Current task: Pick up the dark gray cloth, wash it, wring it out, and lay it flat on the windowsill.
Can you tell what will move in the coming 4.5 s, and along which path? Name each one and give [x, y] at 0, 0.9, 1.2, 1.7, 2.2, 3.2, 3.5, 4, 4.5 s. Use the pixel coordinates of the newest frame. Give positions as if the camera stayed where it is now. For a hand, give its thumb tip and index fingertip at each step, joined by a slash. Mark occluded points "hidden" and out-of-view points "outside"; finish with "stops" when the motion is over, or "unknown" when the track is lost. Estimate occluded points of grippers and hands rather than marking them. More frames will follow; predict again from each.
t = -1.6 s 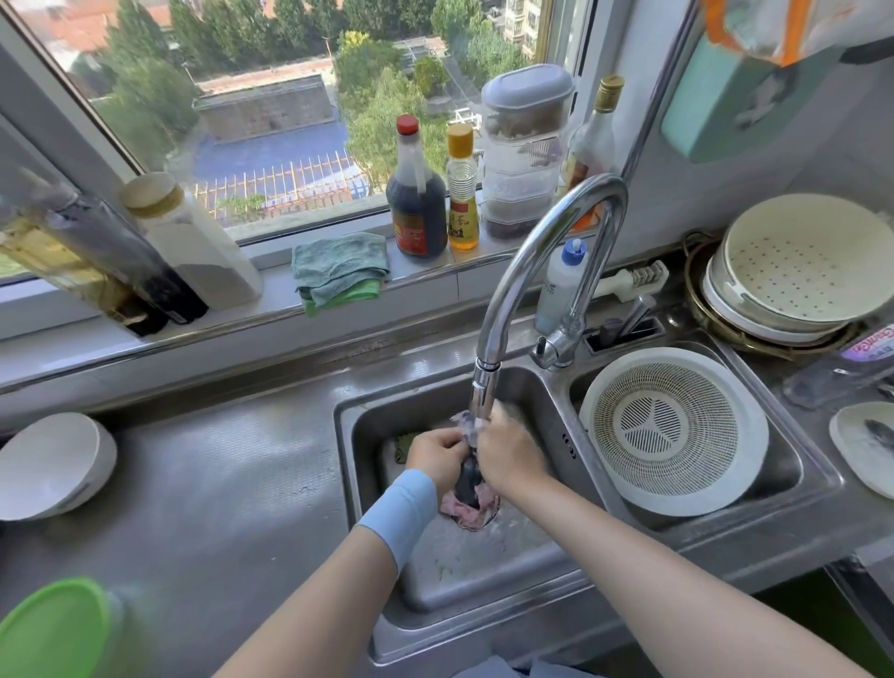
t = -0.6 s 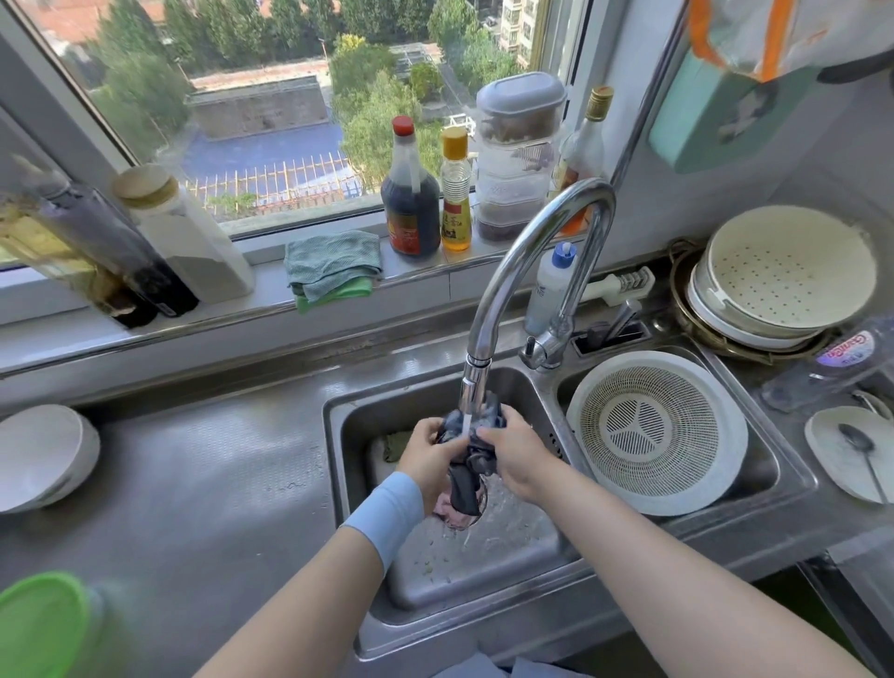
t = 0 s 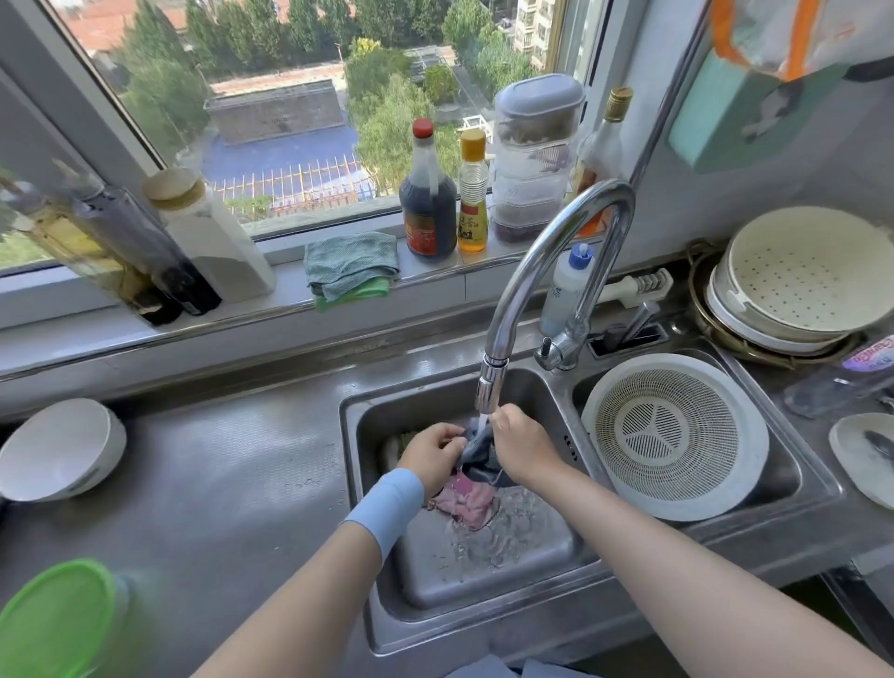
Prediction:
dark gray cloth: [481, 453] [477, 463] [479, 463] [481, 453] [470, 457] [453, 455] [447, 491] [413, 473] [374, 431]
left hand: [465, 442]/[468, 441] [479, 447]/[492, 430] [478, 449]/[491, 427] [475, 446]/[482, 419] [468, 435]/[497, 439] [404, 434]/[415, 436] [427, 477]/[453, 423] [382, 429]/[362, 419] [351, 346]/[378, 332]
right hand: [497, 409]/[491, 424] [491, 412]/[488, 424] [492, 412]/[490, 417] [464, 451]/[478, 412] [465, 411]/[474, 438] [479, 471]/[478, 450] [443, 450]/[426, 440] [388, 386]/[415, 371] [386, 346]/[406, 189]

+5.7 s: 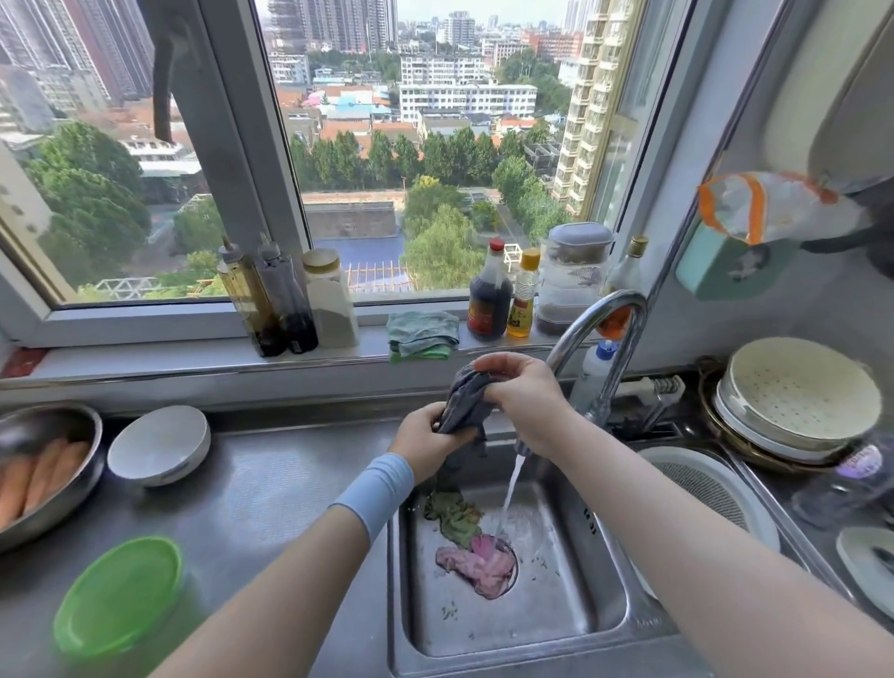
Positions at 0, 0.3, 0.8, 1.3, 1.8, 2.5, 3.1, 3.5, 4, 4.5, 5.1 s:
dark gray cloth: [465, 408] [454, 441] [450, 417] [434, 419] [434, 462] hidden hidden hidden [450, 450] [418, 394] [427, 376]
left hand: [473, 434]/[469, 419] [448, 445]/[448, 437] [438, 421]/[447, 421] [463, 443]/[450, 413] [463, 456]/[454, 447] [441, 518]/[448, 497] [457, 478]/[455, 478] [448, 474]/[457, 465] [442, 477]/[466, 420] [411, 372]/[408, 391] [415, 290]/[415, 306]
right hand: [486, 400]/[472, 372] [480, 459]/[472, 420] [490, 423]/[480, 407] [498, 425]/[466, 408] [459, 423]/[439, 388] [470, 491]/[464, 482] [484, 487]/[477, 464] [481, 492]/[471, 490] [456, 459]/[472, 438] [426, 385]/[443, 386] [437, 361]/[444, 352]

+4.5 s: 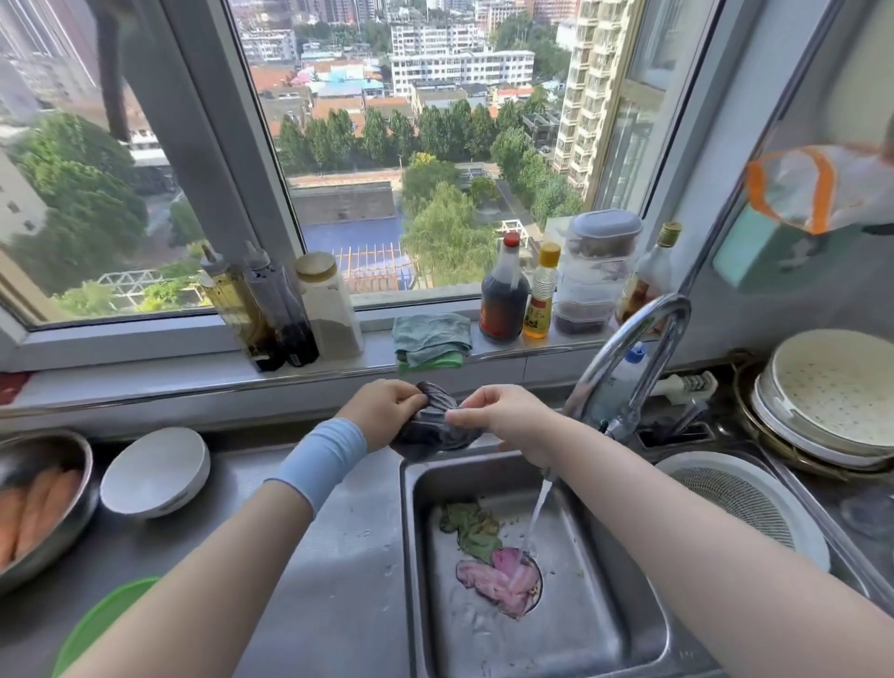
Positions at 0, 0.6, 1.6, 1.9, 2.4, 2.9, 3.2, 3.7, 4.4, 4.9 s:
dark gray cloth: [433, 424] [444, 407] [434, 414] [454, 388] [448, 427] [438, 411] [441, 402] [442, 379] [428, 364] [449, 370]
left hand: [423, 397]/[421, 417] [424, 306]/[425, 323] [362, 337]/[350, 330] [387, 380]/[349, 334] [395, 369]/[388, 334] [363, 388]/[383, 369] [360, 378]/[365, 371] [343, 352]/[360, 343] [341, 325]/[344, 332] [426, 362]/[457, 339]
right hand: [442, 415]/[461, 415] [454, 390]/[461, 377] [472, 354]/[501, 322] [520, 355]/[524, 281] [511, 348]/[480, 317] [468, 346]/[475, 336] [524, 353]/[516, 353] [514, 323]/[513, 322] [493, 302]/[500, 306] [432, 337]/[441, 329]

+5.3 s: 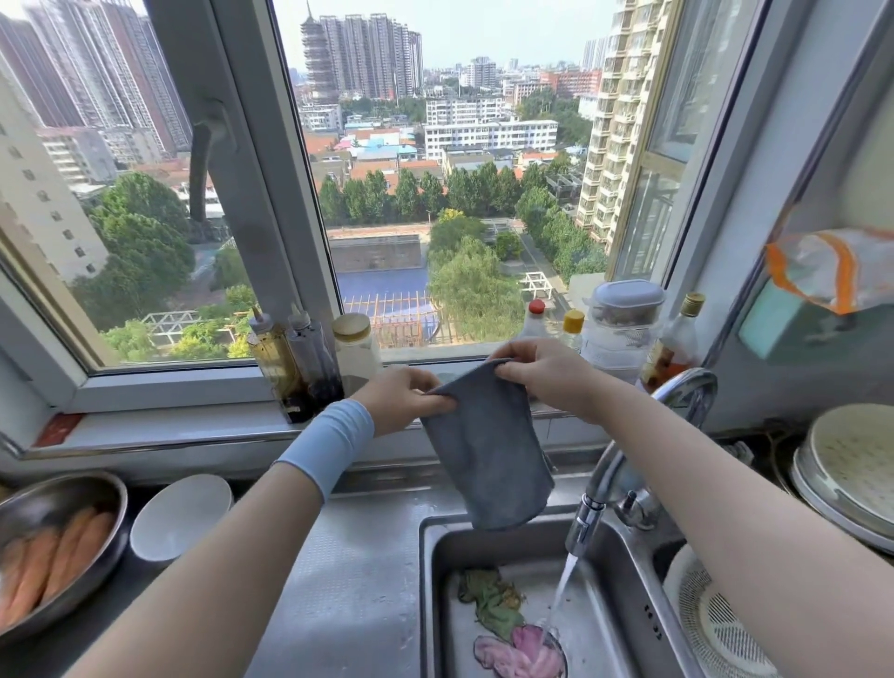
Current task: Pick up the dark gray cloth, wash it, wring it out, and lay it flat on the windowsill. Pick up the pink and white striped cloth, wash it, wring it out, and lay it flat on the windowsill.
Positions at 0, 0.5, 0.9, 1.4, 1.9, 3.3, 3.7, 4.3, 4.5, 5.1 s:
dark gray cloth: [486, 445] [468, 430] [463, 445] [455, 407] [449, 380] [456, 386] stops
pink and white striped cloth: [515, 660] [515, 660] [515, 660] [515, 660] [515, 660] outside outside [532, 660] [540, 642] [560, 601]
left hand: [459, 404]/[449, 404] [445, 397]/[420, 361] [462, 455]/[451, 396] [419, 382]/[416, 377] [432, 381]/[427, 360] [512, 654]/[523, 630] outside [550, 630]/[544, 621] [559, 612]/[559, 598] [557, 544]/[556, 547]
right hand: [495, 367]/[484, 369] [489, 392]/[490, 384] [476, 453]/[474, 391] [470, 381]/[484, 390] [467, 382]/[465, 361] [575, 676]/[546, 649] outside [554, 638]/[557, 644] [570, 600]/[572, 602] [557, 545]/[579, 570]

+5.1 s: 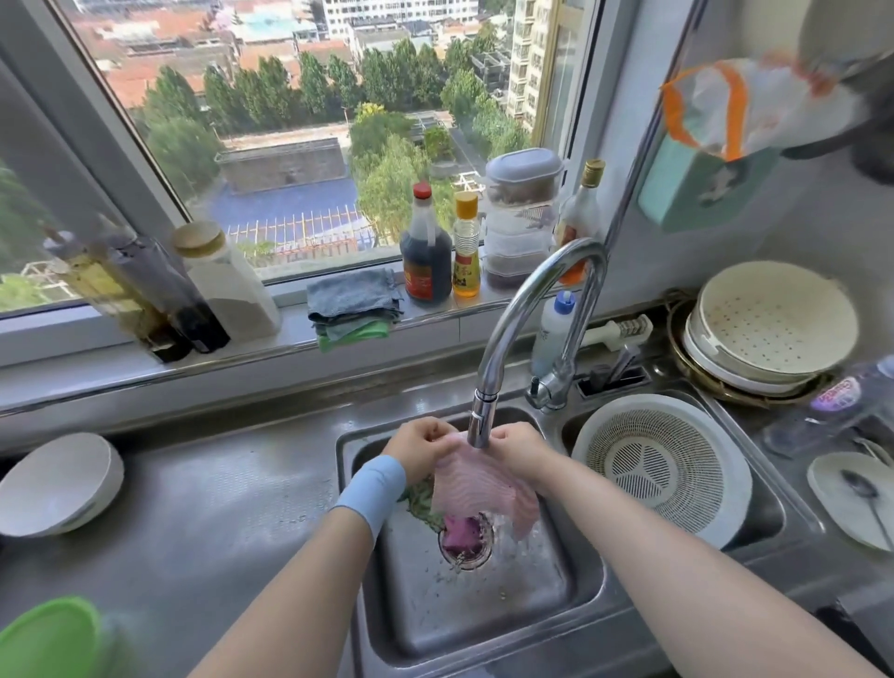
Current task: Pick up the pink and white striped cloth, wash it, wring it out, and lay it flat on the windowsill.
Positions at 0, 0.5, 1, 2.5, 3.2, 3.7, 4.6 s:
left hand: [461, 440]/[460, 443] [444, 466]/[445, 462] [447, 457]/[442, 445] [452, 456]/[457, 464] [445, 445]/[464, 456] [463, 430]/[475, 448] [462, 465]/[457, 452]
right hand: [461, 440]/[483, 459] [465, 453]/[479, 467] [469, 453]/[486, 465] [472, 471]/[467, 454] [481, 460]/[471, 458] [479, 468]/[477, 467] [489, 468]/[480, 469]

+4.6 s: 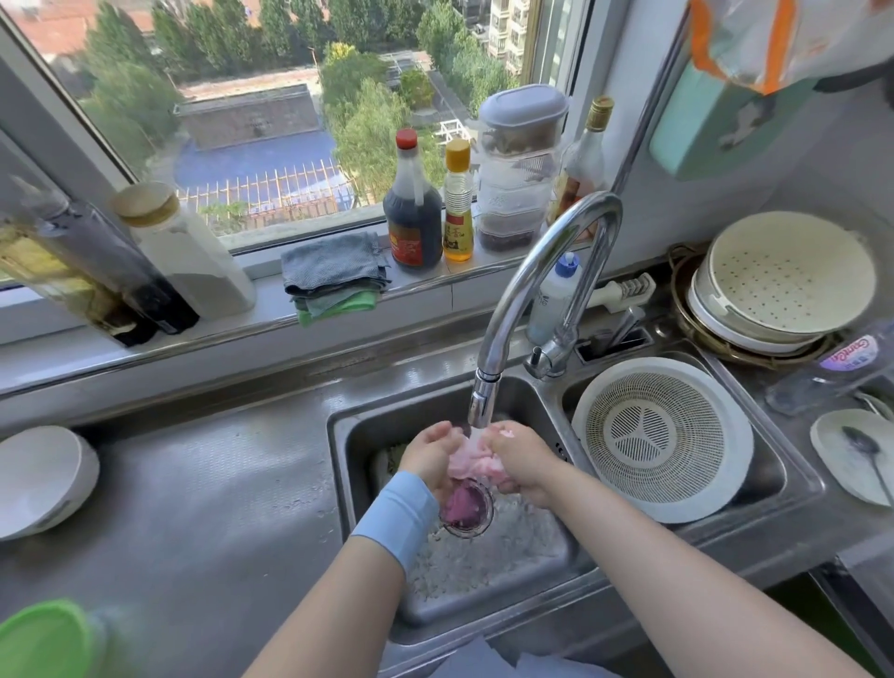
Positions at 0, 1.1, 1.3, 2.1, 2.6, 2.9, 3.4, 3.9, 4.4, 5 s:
pink and white striped cloth: [475, 457] [477, 460] [495, 477] [470, 479] [474, 467] [472, 456] [482, 445] [466, 449] [464, 436] [474, 456]
left hand: [461, 443]/[456, 429] [473, 457]/[480, 446] [477, 435]/[459, 458] [454, 436]/[467, 439] [441, 429]/[470, 448] [472, 455]/[477, 452] [460, 420]/[474, 435] [470, 445]/[470, 439] [469, 435]/[478, 439] [472, 440]/[453, 438]
right hand: [491, 445]/[481, 447] [460, 443]/[469, 450] [472, 433]/[476, 444] [481, 444]/[486, 433] [488, 473]/[475, 469] [463, 434]/[464, 435] [479, 460]/[486, 467] [461, 447]/[477, 467] [473, 431]/[475, 442] [478, 460]/[494, 465]

